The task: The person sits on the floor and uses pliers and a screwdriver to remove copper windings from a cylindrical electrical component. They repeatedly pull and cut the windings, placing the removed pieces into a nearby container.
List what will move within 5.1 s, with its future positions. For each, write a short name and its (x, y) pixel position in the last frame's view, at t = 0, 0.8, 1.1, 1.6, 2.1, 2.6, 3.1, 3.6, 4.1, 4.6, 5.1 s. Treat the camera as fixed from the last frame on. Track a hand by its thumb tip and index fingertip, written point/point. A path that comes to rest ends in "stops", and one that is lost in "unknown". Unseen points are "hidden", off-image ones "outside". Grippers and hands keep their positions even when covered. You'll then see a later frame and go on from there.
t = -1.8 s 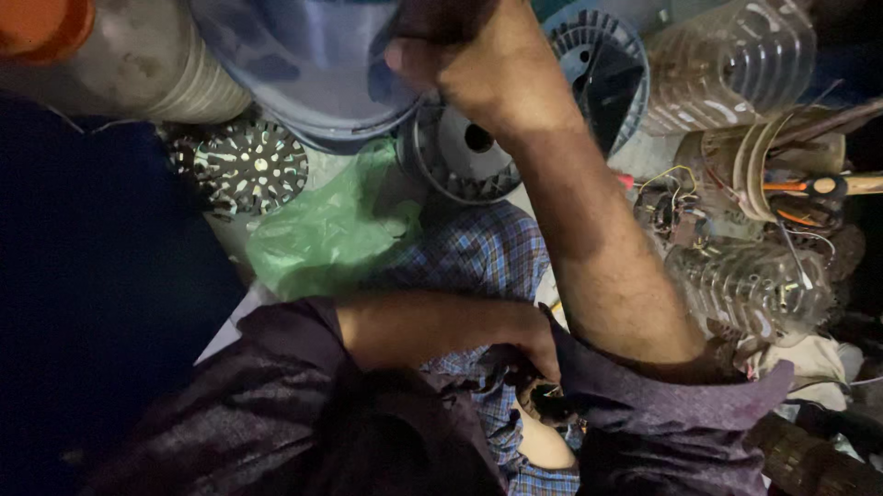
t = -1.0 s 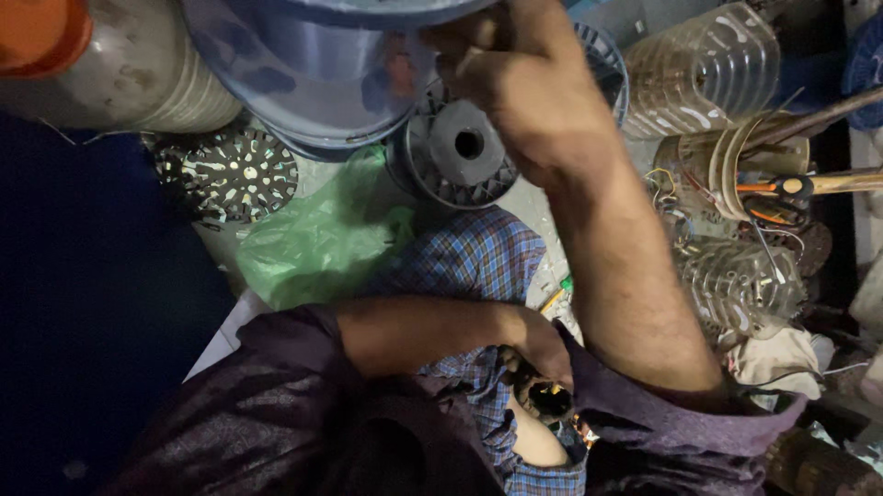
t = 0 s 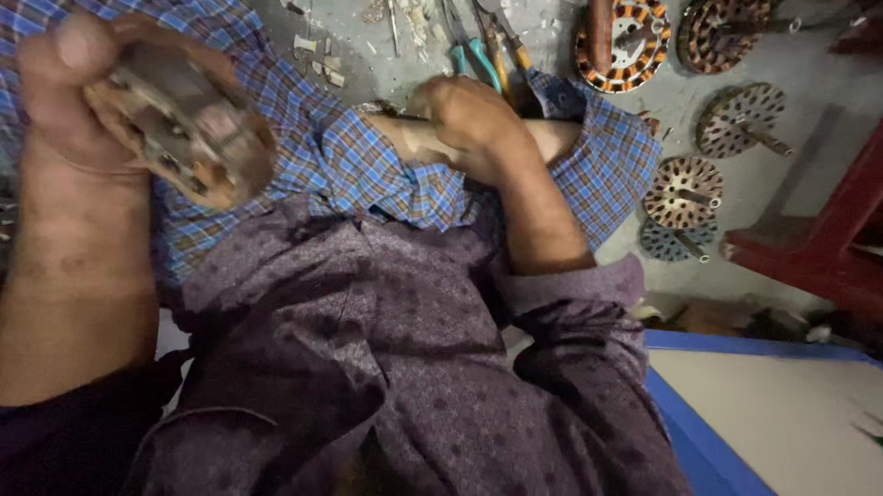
cylindrical motor stator with copper windings: (182, 124) (321, 344) (339, 344) (311, 343) (275, 340) (443, 100) (457, 24) outside outside outside outside
left hand: (81, 62)/(220, 104) (223, 326)/(341, 252) (305, 365)/(366, 281) (332, 353)/(362, 353) (296, 296)/(378, 305) (446, 21)/(471, 77) (612, 173)/(601, 203) (615, 163)/(607, 197) outside outside outside
right hand: (435, 113)/(422, 105) (397, 68)/(398, 68) (391, 16)/(400, 0) outside outside outside outside outside outside outside outside

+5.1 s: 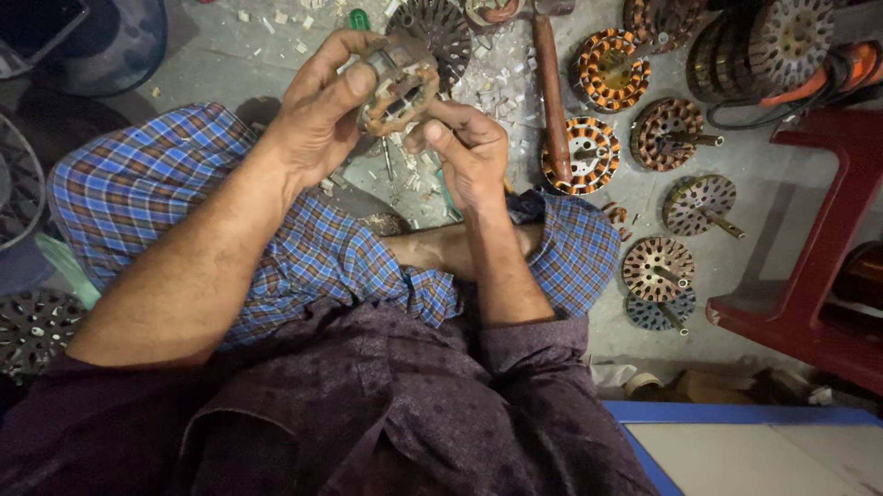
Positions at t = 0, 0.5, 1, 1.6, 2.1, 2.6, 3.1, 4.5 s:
cylindrical motor stator with copper windings: (397, 88) (375, 86) (363, 77) (363, 83) (374, 91) (369, 92) (353, 84) (352, 84)
wooden-handled hammer: (550, 85) (550, 85) (550, 85) (550, 85) (550, 85) (550, 67) (571, 72) (460, 240)
left hand: (361, 75)/(386, 44) (328, 28)/(407, 48) (304, 16)/(404, 74) (313, 22)/(400, 73) (340, 46)/(397, 34) (344, 61)/(394, 35) (316, 36)/(368, 26) (330, 48)/(354, 39)
right hand: (431, 129)/(427, 108) (422, 146)/(419, 118) (419, 172)/(413, 110) (424, 180)/(413, 116) (447, 135)/(447, 99) (549, 110)/(570, 96) (551, 111)/(555, 113) (472, 245)/(481, 209)

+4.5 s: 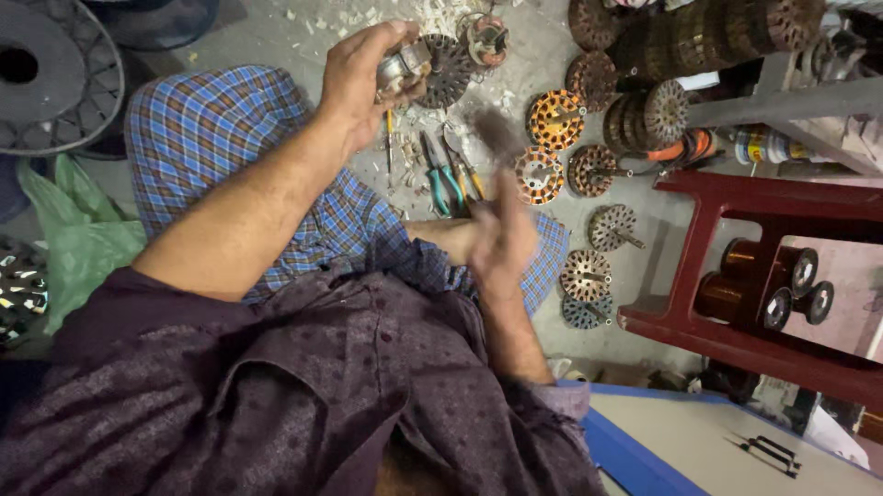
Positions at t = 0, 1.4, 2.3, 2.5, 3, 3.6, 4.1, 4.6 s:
cylindrical motor stator with copper windings: (402, 69) (404, 71) (399, 61) (401, 39) (394, 40) (397, 54) (406, 68) (434, 87)
wooden-handled hammer: (506, 186) (488, 173) (506, 124) (501, 121) (501, 112) (503, 112) (504, 112) (511, 113)
left hand: (397, 35)/(409, 34) (401, 13)/(416, 16) outside/(435, 3) outside/(439, 3) outside/(449, 4) (371, 12)/(447, 28) (381, 9)/(455, 52) (410, 35)/(463, 51)
right hand: (491, 208)/(505, 177) (494, 217)/(504, 193) (501, 162)/(520, 139) (496, 158)/(512, 134) (493, 154)/(507, 127) (492, 156)/(509, 124) (492, 157)/(508, 124) (487, 147)/(507, 129)

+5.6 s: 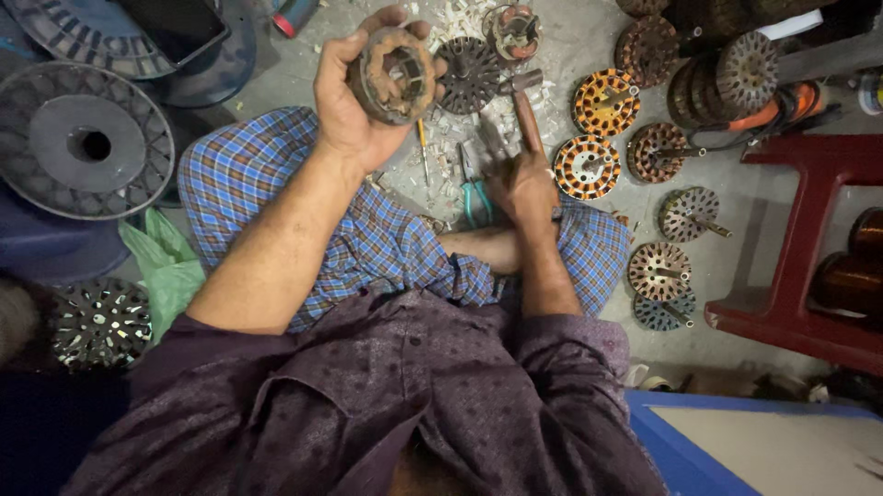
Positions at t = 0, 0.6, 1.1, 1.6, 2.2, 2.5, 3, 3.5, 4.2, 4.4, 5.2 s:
cylindrical motor stator with copper windings: (393, 76) (379, 80) (390, 99) (380, 88) (358, 61) (331, 39) (343, 63) (372, 99) (358, 64) (355, 65) (346, 63)
yellow-handled cutting pliers: (497, 154) (411, 200) (418, 204) (412, 189) (402, 166) (393, 161) (387, 184) (402, 194) (405, 162) (399, 158) (481, 154)
left hand: (356, 35)/(401, 12) (347, 45)/(376, 31) (382, 76)/(397, 67) (372, 65)/(384, 49) (335, 41)/(340, 14) (278, 0)/outside (284, 22)/(325, 23) (366, 90)/(387, 78) (340, 51)/(348, 29) (332, 41)/(338, 17) (281, 24)/(332, 0)
right hand: (503, 169)/(520, 163) (430, 244)/(413, 207) (443, 240)/(424, 198) (409, 243)/(411, 214) (398, 211)/(400, 205) (385, 189)/(412, 175) (409, 229)/(395, 203) (428, 234)/(407, 203) (393, 195)/(410, 206) (390, 170)/(410, 185) (477, 173)/(507, 178)

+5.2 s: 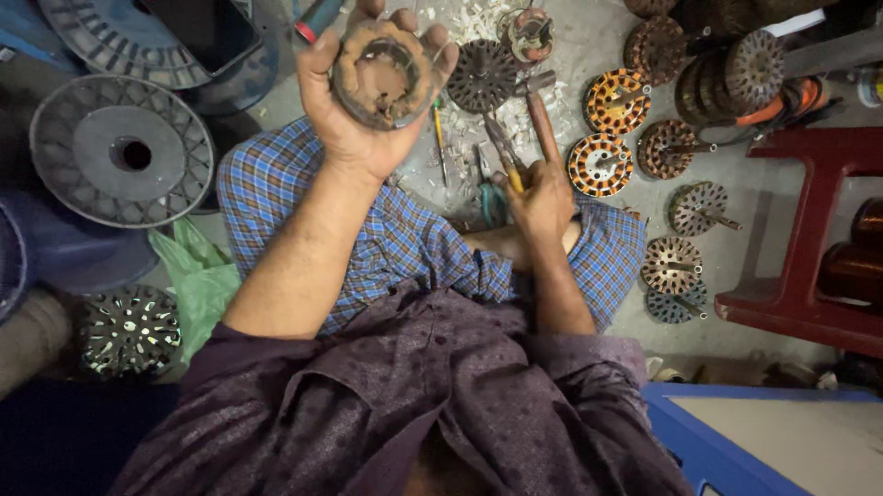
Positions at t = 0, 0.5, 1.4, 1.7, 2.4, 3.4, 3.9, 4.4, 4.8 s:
cylindrical motor stator with copper windings: (382, 76) (396, 86) (422, 96) (434, 107) (438, 134) (477, 137) (468, 124) stops
teal-handled needle-nose pliers: (487, 190) (487, 190) (462, 195) (468, 195) (454, 213) (508, 229) (507, 234) (488, 219) (479, 208)
left hand: (322, 41)/(370, 16) (360, 59)/(387, 23) (380, 46)/(422, 42) (399, 66)/(429, 58) (411, 104)/(442, 87) (476, 114)/(485, 112) (488, 118)/(469, 96) (465, 99)/(474, 81) (476, 118)/(478, 92)
right hand: (497, 177)/(528, 181) (482, 193)/(509, 179) (457, 210)/(443, 217) (461, 205)/(442, 217) (455, 229)/(459, 263) (515, 250)/(495, 275) (509, 262)/(481, 272) (497, 237)/(461, 265) (483, 225)/(459, 258)

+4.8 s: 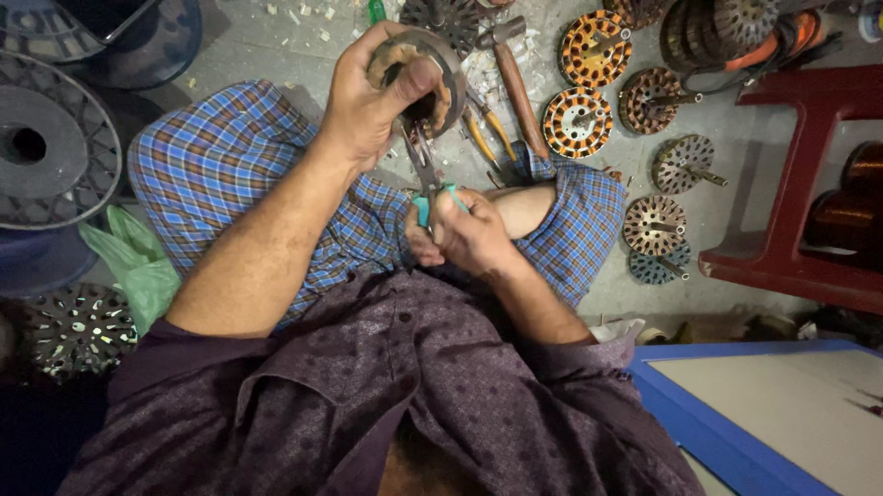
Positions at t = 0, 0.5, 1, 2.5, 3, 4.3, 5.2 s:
cylindrical motor stator with copper windings: (417, 83) (413, 78) (377, 70) (306, 39) (308, 32) (291, 14) (348, 71)
teal-handled needle-nose pliers: (429, 185) (435, 180) (424, 175) (397, 186) stops
green-handled screwdriver with yellow shaft: (378, 17) (378, 17) hidden (452, 123) (407, 192) (347, 152) (446, 186)
left hand: (422, 78)/(427, 46) (434, 76)/(419, 37) (348, 31)/(369, 5) outside outside outside (383, 122)/(371, 12)
right hand: (444, 198)/(423, 235) (416, 195)/(427, 204) (415, 194)/(424, 176) (438, 141)/(441, 96) (431, 226)/(441, 154) (375, 176)/(367, 133) (475, 180)/(446, 147)

